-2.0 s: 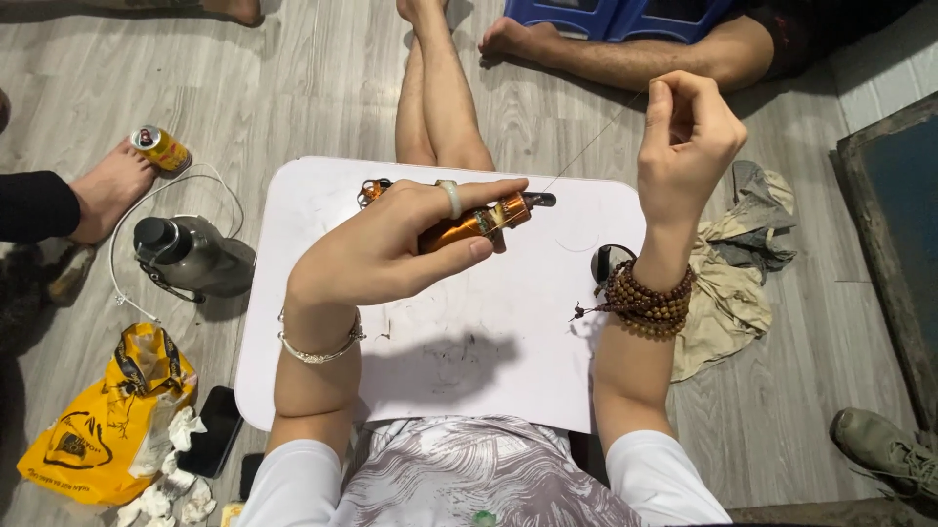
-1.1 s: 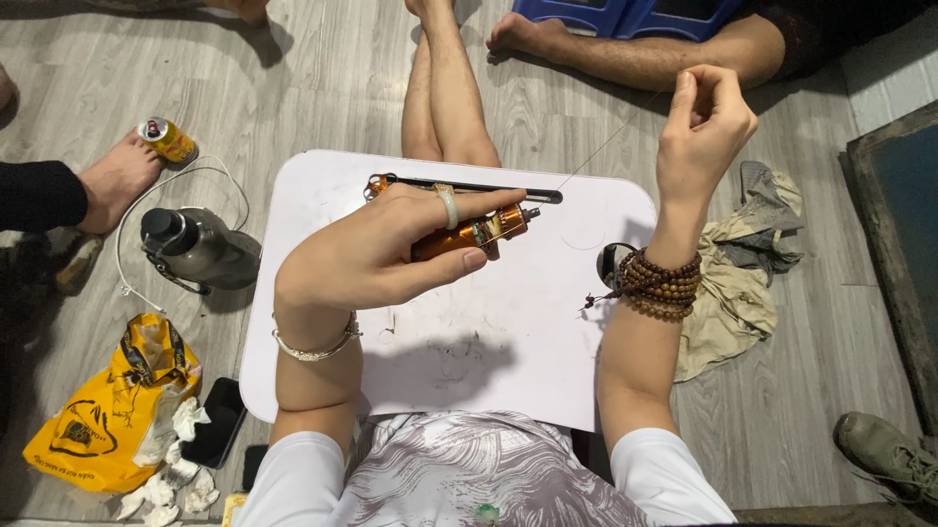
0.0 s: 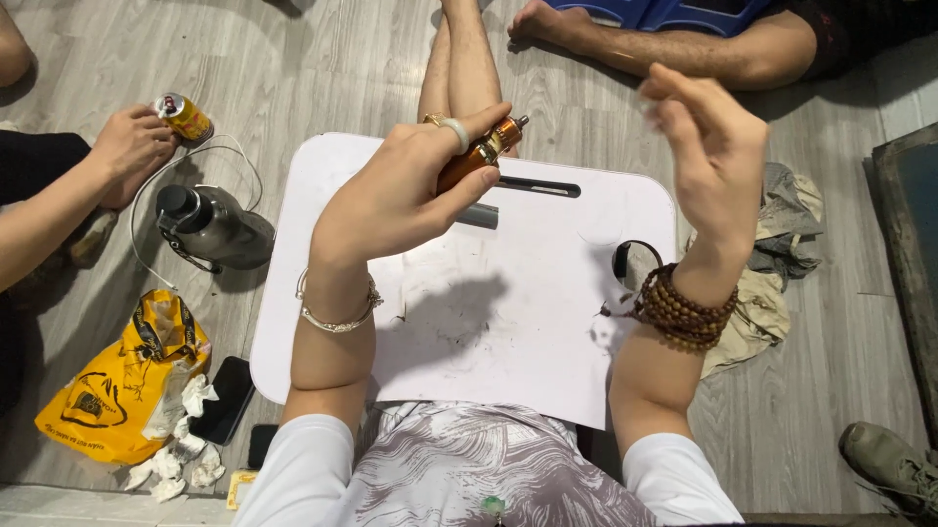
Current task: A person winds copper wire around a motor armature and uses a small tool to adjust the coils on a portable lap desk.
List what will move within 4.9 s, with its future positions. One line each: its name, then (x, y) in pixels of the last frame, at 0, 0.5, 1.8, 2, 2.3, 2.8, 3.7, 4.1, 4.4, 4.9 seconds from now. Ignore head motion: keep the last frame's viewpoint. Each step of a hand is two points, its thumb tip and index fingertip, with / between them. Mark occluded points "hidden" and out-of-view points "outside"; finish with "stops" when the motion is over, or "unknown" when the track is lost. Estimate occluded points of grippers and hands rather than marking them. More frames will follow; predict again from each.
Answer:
copper-colored motor armature: (478, 152) (478, 149) (495, 201) (494, 198) (494, 200) (499, 272) (495, 269) (492, 265) (483, 232) (478, 203)
thin copper wire: hidden hidden (646, 175) (648, 175) (648, 171) (686, 182) (669, 162) (668, 148) hidden hidden
left hand: (492, 170)/(510, 112) (499, 175)/(514, 99) (511, 232)/(540, 175) (508, 229)/(538, 177) (509, 230)/(537, 183) (510, 300)/(526, 265) (507, 296)/(514, 266) (502, 293)/(514, 260) (492, 259)/(514, 221) (488, 222)/(493, 194)
right hand: (666, 114)/(658, 75) (684, 135)/(680, 116) (892, 121)/(902, 98) (894, 121)/(901, 95) (892, 118)/(898, 90) (881, 128)/(882, 109) (861, 136)/(855, 119) (845, 121)/(861, 96) (776, 101)/(779, 77) (557, 186)/(597, 89)

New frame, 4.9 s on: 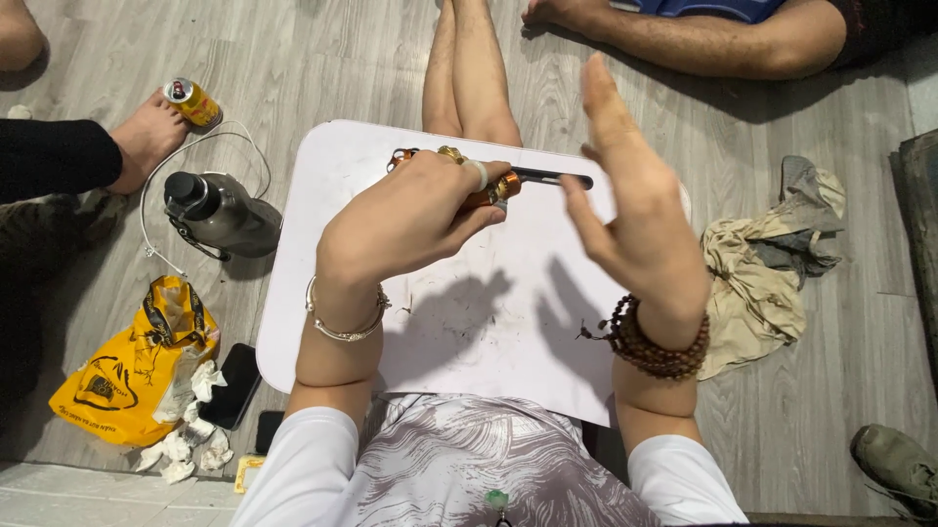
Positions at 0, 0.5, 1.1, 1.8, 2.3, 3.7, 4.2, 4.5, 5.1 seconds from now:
copper-colored motor armature: (485, 192) (479, 182) (473, 174) (483, 169) (493, 166) (493, 177) stops
thin copper wire: hidden hidden (575, 88) (610, 131) (638, 165) (649, 172) (628, 171) stops
left hand: (495, 211)/(501, 183) (487, 204)/(488, 181) (478, 196)/(479, 181) (494, 196)/(477, 179) (504, 199)/(529, 134) (507, 198)/(522, 169) (507, 199)/(525, 162) (513, 207)/(526, 164) (516, 206)/(540, 160)
right hand: (567, 175)/(613, 72) (526, 202)/(522, 170) (523, 186)/(521, 152) (541, 184)/(561, 115) (564, 149)/(558, 146) (574, 141)/(571, 139) (578, 143)/(576, 144) stops

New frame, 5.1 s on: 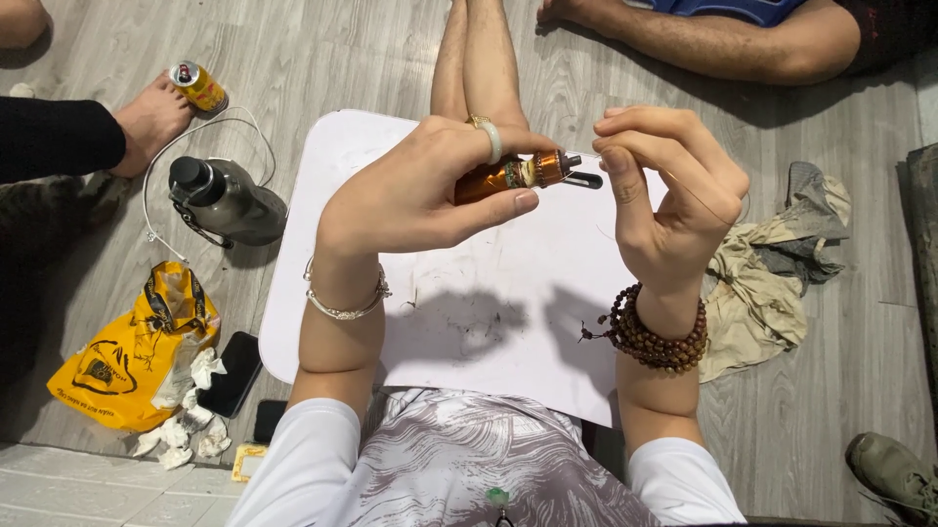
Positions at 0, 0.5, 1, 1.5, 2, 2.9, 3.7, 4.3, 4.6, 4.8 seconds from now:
copper-colored motor armature: (511, 174) (514, 178) (513, 180) (514, 190) (532, 195) (521, 191) stops
thin copper wire: (642, 167) (642, 171) (641, 172) (637, 172) (636, 170) (634, 174) (618, 172) stops
left hand: (532, 203)/(558, 157) (529, 206)/(559, 159) (528, 210)/(558, 163) (543, 220)/(554, 179) (537, 196)/(563, 190) (530, 220)/(561, 176) (539, 207)/(562, 170) (537, 207)/(563, 167) (535, 205)/(562, 164) (534, 211)/(560, 174)
right hand: (598, 144)/(599, 140) (603, 151)/(602, 149) (605, 150)/(604, 147) (598, 154)/(596, 153) (578, 154)/(579, 150) (619, 144)/(615, 138) (638, 157)/(627, 161) (639, 152)/(629, 157) stops

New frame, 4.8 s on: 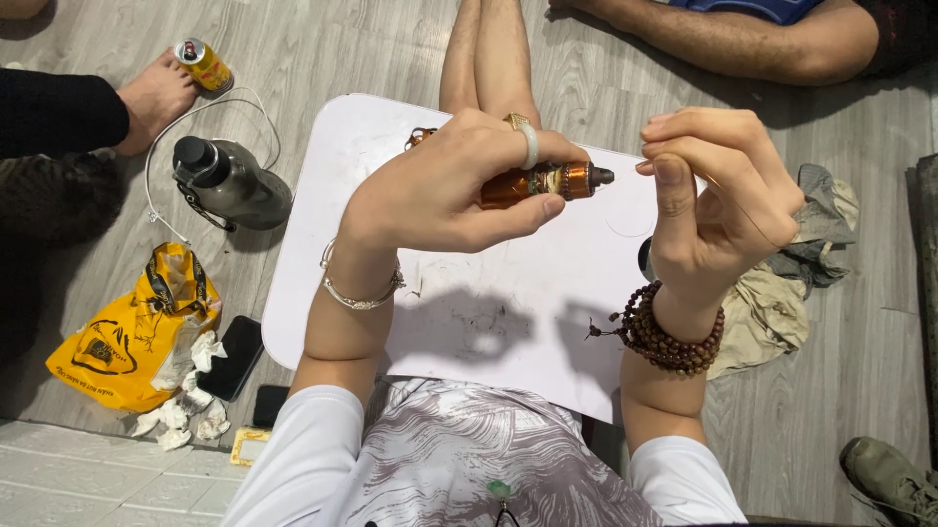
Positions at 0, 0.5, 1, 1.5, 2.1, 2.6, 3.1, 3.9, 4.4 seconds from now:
copper-colored motor armature: (538, 181) (540, 207) (539, 203) (534, 159) (559, 173) (546, 184) (551, 163) (567, 209) (566, 220)
thin copper wire: (638, 168) (646, 174) (651, 171) (615, 169) (620, 180) (605, 183) (614, 181) (638, 189) (628, 184)
left hand: (551, 206)/(580, 170) (550, 230)/(584, 198) (547, 232)/(580, 188) (556, 187)/(593, 135) (569, 200)/(608, 148) (553, 205)/(597, 157) (565, 182)/(588, 118) (575, 223)/(583, 201) (577, 236)/(582, 209)
right hand: (656, 148)/(648, 154) (619, 153)/(617, 152) (589, 158)/(587, 154) (600, 170)/(598, 166) (612, 190)/(616, 186) (595, 196)/(598, 193) (606, 187)/(610, 184) (618, 187)/(623, 192) (619, 187)/(627, 185)

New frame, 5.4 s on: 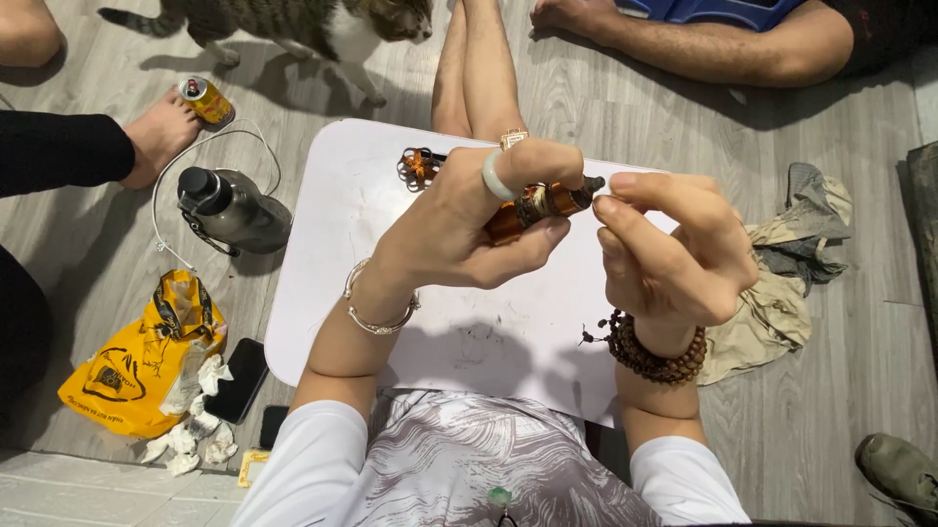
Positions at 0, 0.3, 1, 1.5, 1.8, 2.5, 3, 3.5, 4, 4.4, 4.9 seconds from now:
copper-colored motor armature: (535, 205) (537, 213) (530, 188) (548, 227) (555, 238) (524, 217) (504, 202) (505, 195) (510, 197) (509, 197) (497, 196)
thin copper wire: (601, 198) (593, 208) (582, 208) (588, 207) (604, 197) (630, 199) (698, 201) (696, 108) (586, 182) (598, 172) (603, 167)
left hand: (557, 234)/(579, 182) (549, 245)/(588, 197) (548, 216)/(571, 163) (558, 241)/(578, 204) (565, 255)/(576, 208) (535, 237)/(552, 187) (517, 223)/(532, 171) (520, 217)/(530, 162) (519, 220)/(525, 175) (519, 216)/(524, 175) (509, 215)/(520, 169)
right hand: (599, 225)/(601, 210) (592, 236)/(597, 222) (582, 219)/(583, 216) (590, 215)/(598, 209) (604, 194)/(614, 192) (725, 178)/(707, 182) (684, 139)/(653, 138) (574, 190)/(598, 152) (578, 196)/(581, 183) (607, 166)/(609, 166) (628, 153)/(630, 148)

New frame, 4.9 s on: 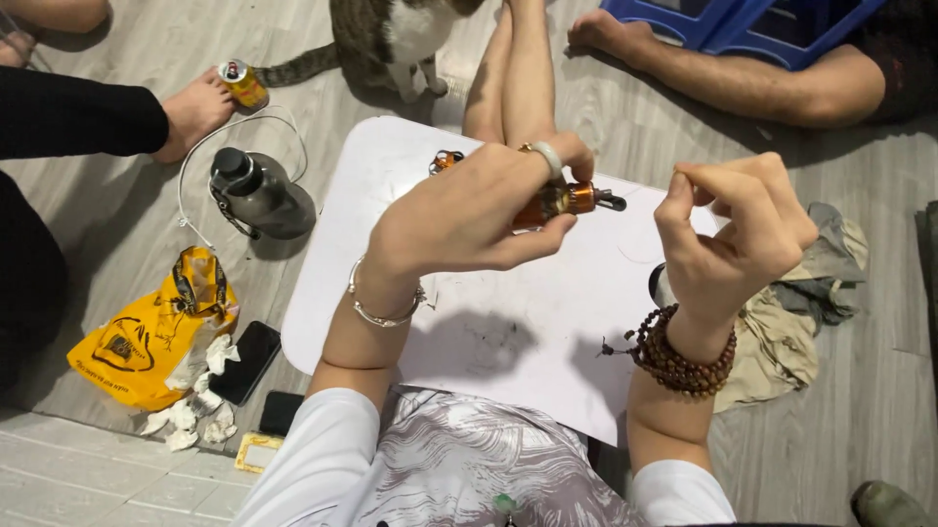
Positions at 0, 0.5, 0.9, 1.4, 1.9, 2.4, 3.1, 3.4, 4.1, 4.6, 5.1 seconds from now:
copper-colored motor armature: (553, 202) (545, 201) (538, 196) (525, 188) (507, 186) (513, 171) (556, 182) (561, 177) (571, 201) stops
thin copper wire: (652, 186) (675, 172) (687, 160) (709, 151) (726, 147) (724, 150) (719, 159) (691, 145) (715, 188) (726, 210) (710, 196)
left hand: (562, 222)/(580, 179) (552, 216)/(568, 180) (550, 216)/(561, 182) (539, 213)/(548, 176) (522, 208)/(526, 169) (533, 188)/(541, 144) (579, 207)/(595, 145) (588, 205)/(602, 138) (589, 228)/(613, 163) (589, 233)/(607, 174) (591, 233)/(612, 184)
right hand: (679, 174)/(683, 169) (732, 153)/(737, 157) (772, 133)/(775, 147) (809, 121)/(809, 137) (871, 130)/(863, 142) (898, 202)/(891, 182) (560, 506)/(587, 501) (552, 483)/(566, 496) (609, 213)/(608, 191) (634, 203)/(648, 203) (633, 202)/(653, 202)

